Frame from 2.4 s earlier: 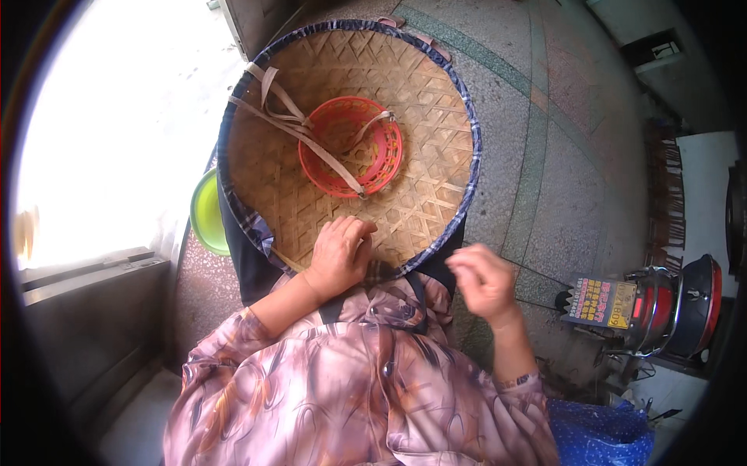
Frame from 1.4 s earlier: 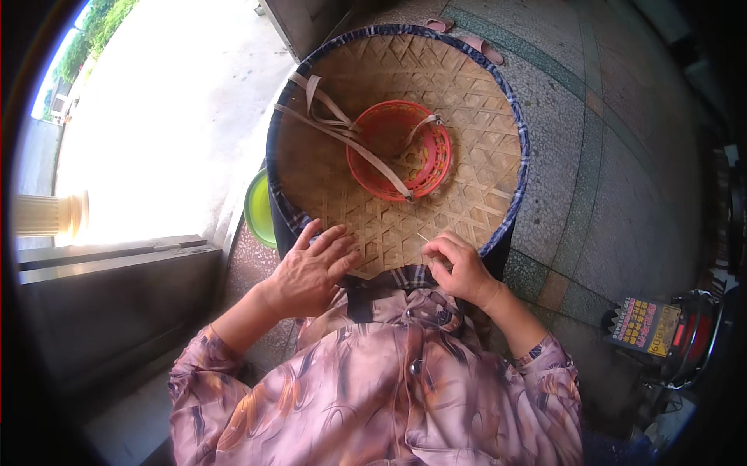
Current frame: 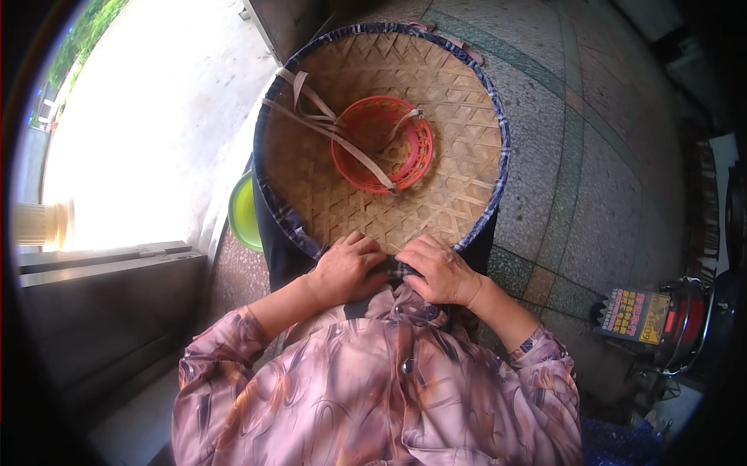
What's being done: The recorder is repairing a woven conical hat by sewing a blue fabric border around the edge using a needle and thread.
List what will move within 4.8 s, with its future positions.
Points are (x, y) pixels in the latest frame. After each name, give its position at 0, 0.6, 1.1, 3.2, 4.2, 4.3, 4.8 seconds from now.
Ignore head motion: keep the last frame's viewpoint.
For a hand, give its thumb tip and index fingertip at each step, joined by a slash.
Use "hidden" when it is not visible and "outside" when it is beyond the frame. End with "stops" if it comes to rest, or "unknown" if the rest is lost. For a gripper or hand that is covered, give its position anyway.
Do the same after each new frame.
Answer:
sewing needle with dark thread: hidden hidden (405, 239) hidden (401, 268) stops
right hand: (411, 279)/(401, 260) (413, 274)/(411, 274) (411, 266)/(410, 258) (405, 268)/(409, 267) stops

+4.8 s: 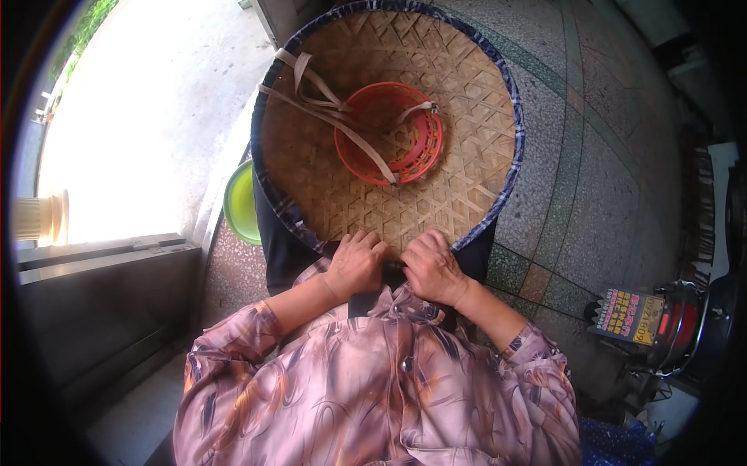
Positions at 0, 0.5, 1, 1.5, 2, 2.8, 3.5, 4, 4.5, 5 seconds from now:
sewing needle with dark thread: (400, 267) (423, 271) (448, 275) hidden hidden (437, 276) (528, 268) (661, 279) (450, 268) (445, 265)
left hand: (378, 265)/(385, 258) (388, 269)/(392, 264) (387, 258)/(385, 256) (388, 261)/(395, 252) (410, 259)/(418, 253) (431, 263)/(431, 252) stops
right hand: (408, 268)/(408, 263) (407, 264)/(409, 264) (456, 243)/(455, 234) (470, 223)/(482, 233) (493, 256)/(496, 254) (448, 273)/(444, 255) (537, 268)/(537, 259) (674, 307)/(679, 290) (459, 270)/(457, 267) (454, 270)/(452, 265)

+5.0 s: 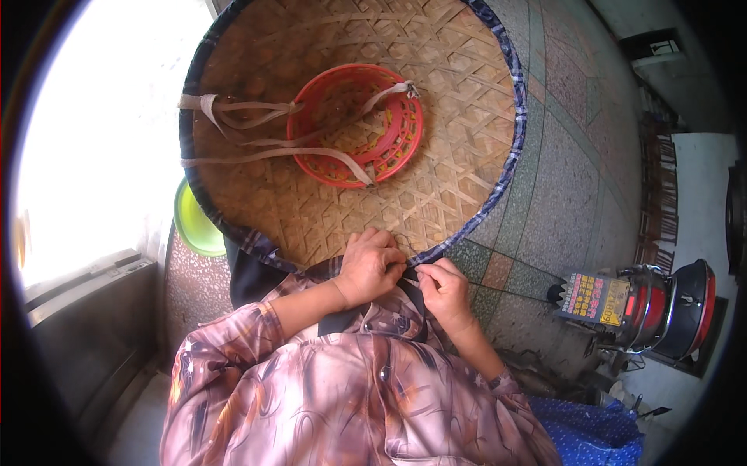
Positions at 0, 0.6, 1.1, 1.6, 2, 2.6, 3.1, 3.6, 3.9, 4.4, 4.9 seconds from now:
woven conical hat with blue fabric border: (353, 125) (353, 124) (353, 124) (355, 124) (355, 122) (357, 117) (361, 111) (378, 116) (369, 113) (359, 108) (365, 115)
left hand: (401, 270)/(401, 262) (401, 270)/(402, 263) (398, 270)/(401, 257) (395, 270)/(397, 260) (392, 266)/(395, 261) (383, 264)/(385, 261) (372, 258)/(374, 255) (365, 262)/(366, 249) (355, 260)/(359, 248) (353, 271)/(363, 255) (357, 280)/(367, 259)
right hand: (423, 274)/(420, 269) (420, 271)/(418, 266) (421, 269)/(419, 266) (421, 270)/(418, 268) (416, 269)/(416, 267) (411, 271)/(414, 270) (398, 259)/(403, 257) (395, 256)/(396, 251) (406, 246)/(407, 240) (406, 246)/(408, 241) (440, 225)/(442, 223)

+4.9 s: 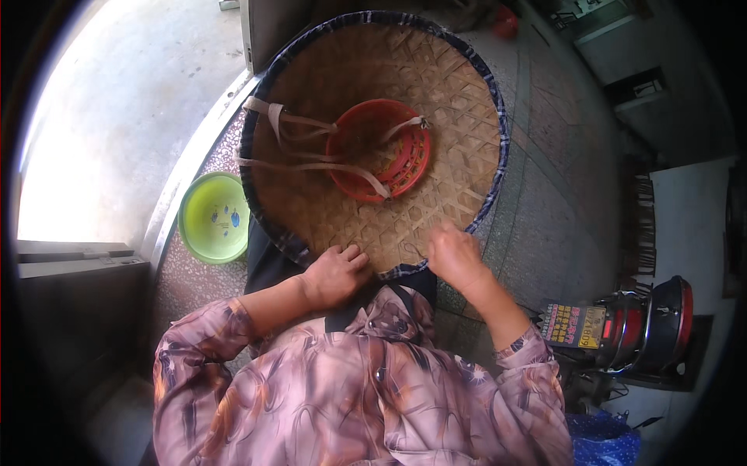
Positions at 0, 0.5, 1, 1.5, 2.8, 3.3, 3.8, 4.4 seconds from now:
sewing needle with dark thread: hidden hidden hidden (408, 195) (465, 270) (412, 283) stops
left hand: (356, 290)/(366, 272) (368, 294)/(376, 277) (366, 294)/(375, 277) (399, 282)/(403, 270) (405, 278)/(403, 275) (404, 281)/(405, 276) stops
right hand: (431, 245)/(433, 244) (418, 265)/(419, 261) (409, 266)/(411, 260) (419, 192)/(411, 188) (498, 262)/(492, 260) (420, 288)/(416, 285) (421, 287)/(415, 282) (417, 283)/(416, 281)

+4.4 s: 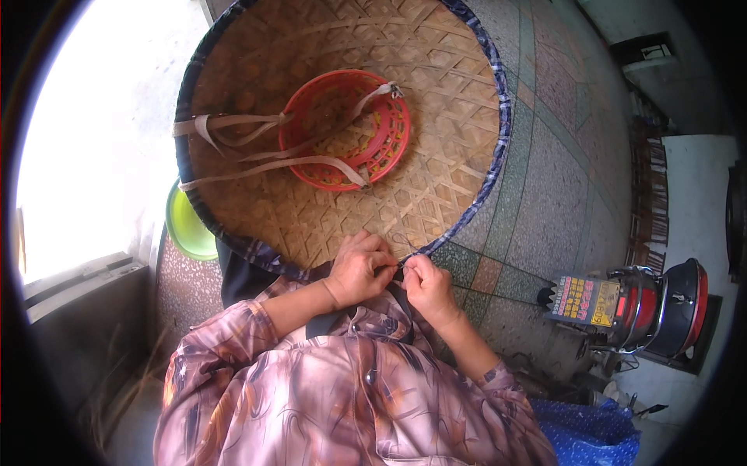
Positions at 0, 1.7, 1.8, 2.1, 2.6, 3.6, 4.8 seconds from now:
sewing needle with dark thread: (402, 264) hidden hidden hidden (408, 248) hidden (376, 92)
left hand: (392, 271)/(393, 264) (385, 269)/(387, 264) (385, 269)/(387, 263) (384, 268)/(388, 263) (381, 267)/(387, 262) (323, 281)/(342, 255) (400, 285)/(400, 270)
right hand: (408, 268)/(407, 266) (406, 273)/(407, 269) (404, 273)/(407, 269) (408, 273)/(411, 272) (397, 273)/(405, 268) (405, 261)/(407, 256) (413, 73)/(348, 102)

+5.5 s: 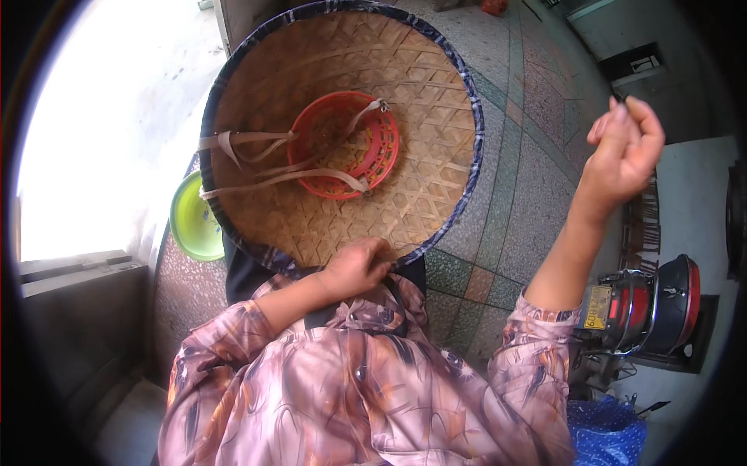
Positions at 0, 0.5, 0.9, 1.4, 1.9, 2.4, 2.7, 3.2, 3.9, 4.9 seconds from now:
sewing needle with dark thread: (616, 100) (463, 202) (389, 246) hidden hidden hidden hidden hidden (391, 271) (389, 272)
left hand: (384, 270)/(384, 257) (364, 270)/(360, 269) (361, 293)/(373, 283) (366, 282)/(371, 262) (365, 285)/(368, 276) (368, 288)/(372, 273) (366, 286)/(368, 280) (367, 279)/(369, 266) (372, 278)/(373, 274) (372, 280)/(372, 278)
right hand: (618, 115)/(618, 105) (403, 275)/(398, 273) (395, 264)/(397, 264) (397, 271)/(393, 263) (395, 273)/(396, 271) (396, 274)/(398, 273) (395, 275)/(397, 273) (387, 269)/(385, 261) (405, 273)/(402, 268) (401, 275)/(399, 269)

